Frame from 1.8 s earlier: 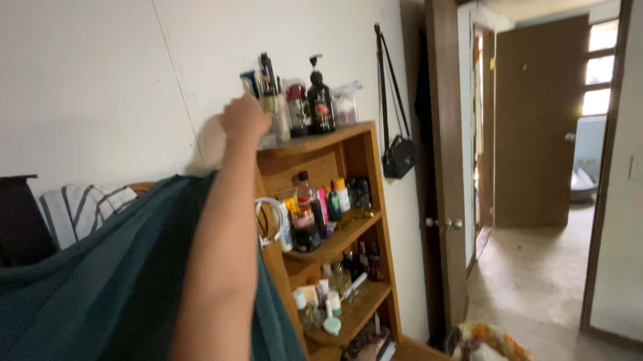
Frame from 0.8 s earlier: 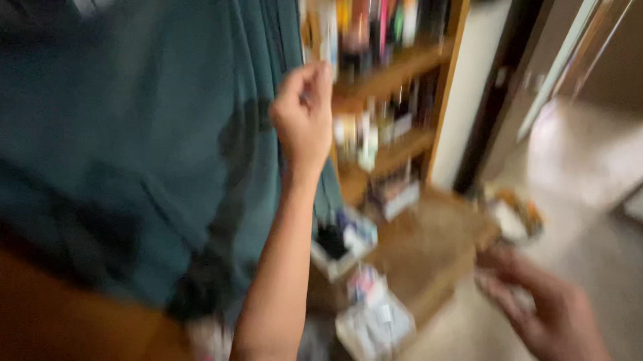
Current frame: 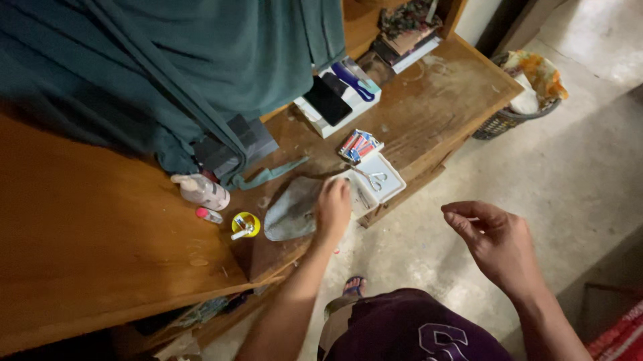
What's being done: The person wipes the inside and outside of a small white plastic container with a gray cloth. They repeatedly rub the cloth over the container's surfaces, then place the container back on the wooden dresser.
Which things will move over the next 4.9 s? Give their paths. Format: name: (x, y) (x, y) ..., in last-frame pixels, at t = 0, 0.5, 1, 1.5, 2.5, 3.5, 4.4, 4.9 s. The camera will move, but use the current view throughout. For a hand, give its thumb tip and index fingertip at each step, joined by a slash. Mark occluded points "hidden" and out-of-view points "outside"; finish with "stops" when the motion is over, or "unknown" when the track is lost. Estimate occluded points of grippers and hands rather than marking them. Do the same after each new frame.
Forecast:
gray cloth: (291, 211) (291, 211) (291, 211) (295, 199) (409, 249) (383, 206) (418, 213) (548, 306)
small metal scissors: (371, 178) (375, 172) (407, 235) (388, 213) (402, 236) (477, 265) (501, 295) (528, 287)
left hand: (348, 185)/(344, 183) (370, 159)/(372, 158) (395, 216)/(398, 218) (304, 214)/(294, 202) (376, 235)/(383, 218) (348, 170)/(362, 180) (411, 192)/(406, 190) (474, 253)/(484, 252)
right hand: (449, 216)/(448, 210) (463, 232)/(461, 226) (412, 231)/(407, 230) (387, 241)/(393, 214) (412, 271)/(426, 239) (485, 301)/(468, 276) (543, 319)/(492, 310) (552, 295)/(516, 304)

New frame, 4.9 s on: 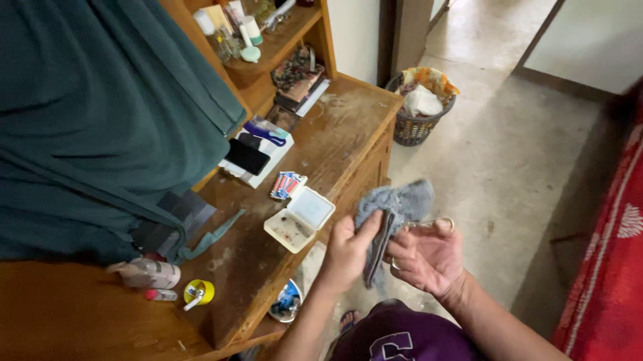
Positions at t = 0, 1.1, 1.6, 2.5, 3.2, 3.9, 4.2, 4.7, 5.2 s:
gray cloth: (390, 216) (363, 247) (353, 252) (346, 247) (336, 235) (336, 230) (325, 228) (340, 265) (321, 264)
small metal scissors: (422, 224) (362, 219) (352, 216) (347, 221) (350, 213) (350, 215) (334, 227) (308, 246) (334, 238)
left hand: (373, 213)/(387, 212) (349, 225)/(367, 224) (331, 237)/(345, 231) (328, 234)/(342, 225) (324, 224)/(336, 216) (331, 223)/(342, 217) (306, 213)/(317, 209) (328, 249)/(338, 238) (328, 260)/(334, 263)
right hand: (436, 221)/(415, 238) (367, 242)/(378, 201) (362, 240)/(372, 212) (361, 249)/(360, 222) (361, 239)/(363, 215) (359, 243)/(359, 219) (354, 255)/(350, 226) (336, 257)/(323, 241) (339, 236)/(336, 240)

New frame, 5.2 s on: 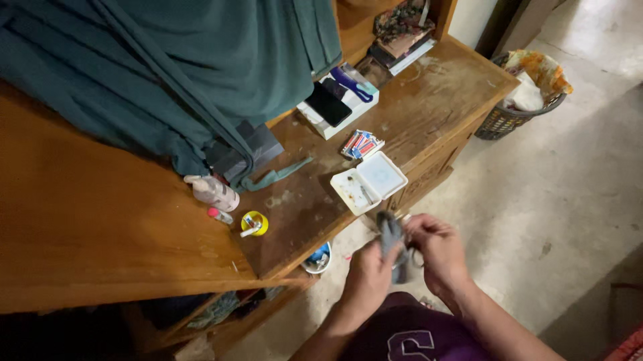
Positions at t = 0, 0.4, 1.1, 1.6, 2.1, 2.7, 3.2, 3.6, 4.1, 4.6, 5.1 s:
small white hinged plastic container: (369, 183) (369, 183) (369, 183) (369, 183) (378, 175) (381, 201) (410, 213) (414, 219) (426, 205) (421, 202) (439, 198)
gray cloth: (394, 246) (389, 242) (305, 283) (308, 280) (318, 263) (325, 238) (356, 238) (359, 240) (358, 275) (364, 299) (370, 278)
small metal scissors: (407, 223) (407, 204) (306, 205) (314, 211) stops
left hand: (392, 242)/(395, 247) (395, 250)/(396, 246) (298, 273)/(296, 271) (280, 263)/(286, 270) (316, 251)/(315, 239) (381, 225)/(386, 217) (411, 235)/(415, 229) (413, 241)/(414, 236) (351, 237)/(345, 235) (334, 273)/(337, 274) (344, 261)/(359, 271)
right hand: (408, 221)/(404, 224) (415, 205)/(409, 206) (312, 213)/(310, 203) (322, 213)/(326, 211) (395, 188)/(391, 192) (406, 201)/(406, 204) (431, 213)/(430, 217) (434, 217)/(433, 222) (449, 203)/(447, 209) (444, 199)/(445, 205) (470, 202)/(468, 202)

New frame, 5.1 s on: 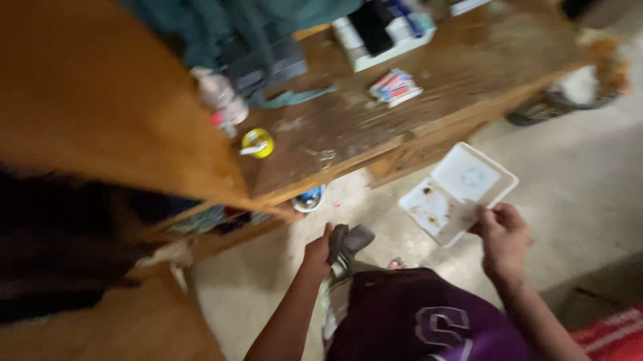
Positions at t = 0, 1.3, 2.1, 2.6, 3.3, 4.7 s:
small white hinged plastic container: (457, 194) (513, 212) (535, 224) (545, 226) (543, 233) (591, 242)
gray cloth: (348, 246) (440, 206) (437, 200) (500, 215) (431, 197) (493, 229)
left hand: (328, 222)/(339, 235) (476, 227)/(477, 225) (458, 181)/(451, 179) (511, 239)/(516, 229) (469, 244)/(478, 240) (535, 272)/(543, 261)
right hand: (486, 206)/(483, 206) (525, 217)/(500, 208) (545, 226)/(536, 223) (543, 219)/(541, 219) (565, 216)/(554, 226) (608, 235)/(596, 240)

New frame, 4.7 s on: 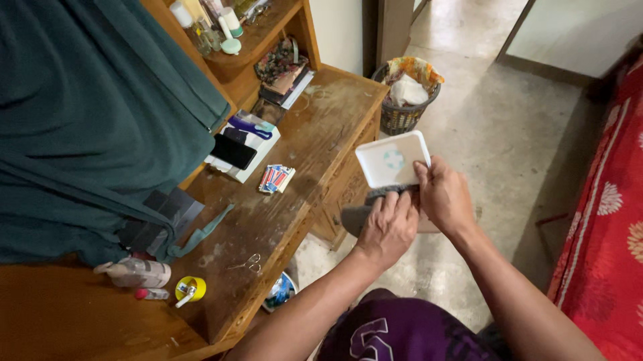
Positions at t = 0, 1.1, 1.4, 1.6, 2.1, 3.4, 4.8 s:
small white hinged plastic container: (397, 180) (414, 185) (405, 188) (395, 192) (399, 192) (384, 196) (344, 213)
gray cloth: (366, 211) (358, 247) (335, 238) (322, 240) (353, 216) (329, 267) (293, 261)
left hand: (408, 216)/(408, 206) (371, 202)/(363, 203) (374, 200)/(364, 200) (374, 203)/(358, 206) (366, 208)/(358, 200) (319, 233)/(318, 232) (283, 256)/(279, 250)
right hand: (418, 164)/(421, 170) (438, 169)/(429, 179) (427, 170)/(420, 174) (418, 174)/(416, 175) (423, 174)/(421, 176) (404, 178)/(401, 184) (350, 195)/(353, 195)

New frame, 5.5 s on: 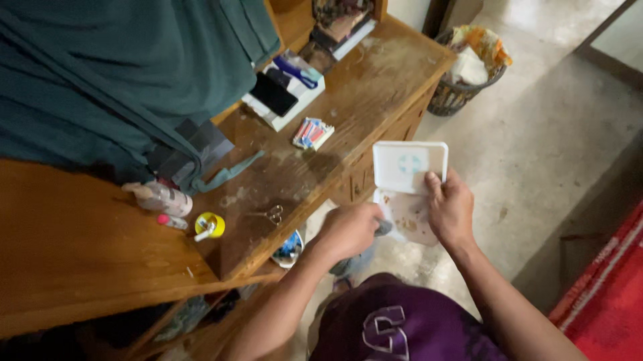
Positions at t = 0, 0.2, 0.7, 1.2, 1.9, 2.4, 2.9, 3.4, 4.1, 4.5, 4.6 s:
small white hinged plastic container: (409, 192) (412, 191) (412, 185) (412, 184) (412, 182) (412, 188) (440, 173) (396, 184) (349, 172) (389, 183) (399, 185)
gray cloth: (360, 251) (359, 217) (356, 214) (360, 209) (376, 199) (366, 201) (323, 256) (385, 263) (439, 213) (382, 237) (388, 244)
left hand: (371, 224)/(376, 215) (349, 190)/(339, 180) (405, 209)/(406, 205) (421, 212)/(425, 210) (410, 236)/(430, 239) (412, 226)/(426, 226) (344, 195)/(341, 170) (367, 228)/(375, 190) (315, 204)/(333, 172) (357, 214)/(359, 179) (365, 217)/(365, 178)
right hand: (430, 173)/(427, 179) (436, 174)/(429, 180) (433, 171)/(425, 172) (437, 168)/(425, 169) (439, 162)/(428, 170) (434, 168)/(423, 175) (471, 163)/(456, 164) (426, 173)/(400, 175) (446, 200)/(446, 193) (378, 205)/(380, 197) (381, 199)/(385, 189)

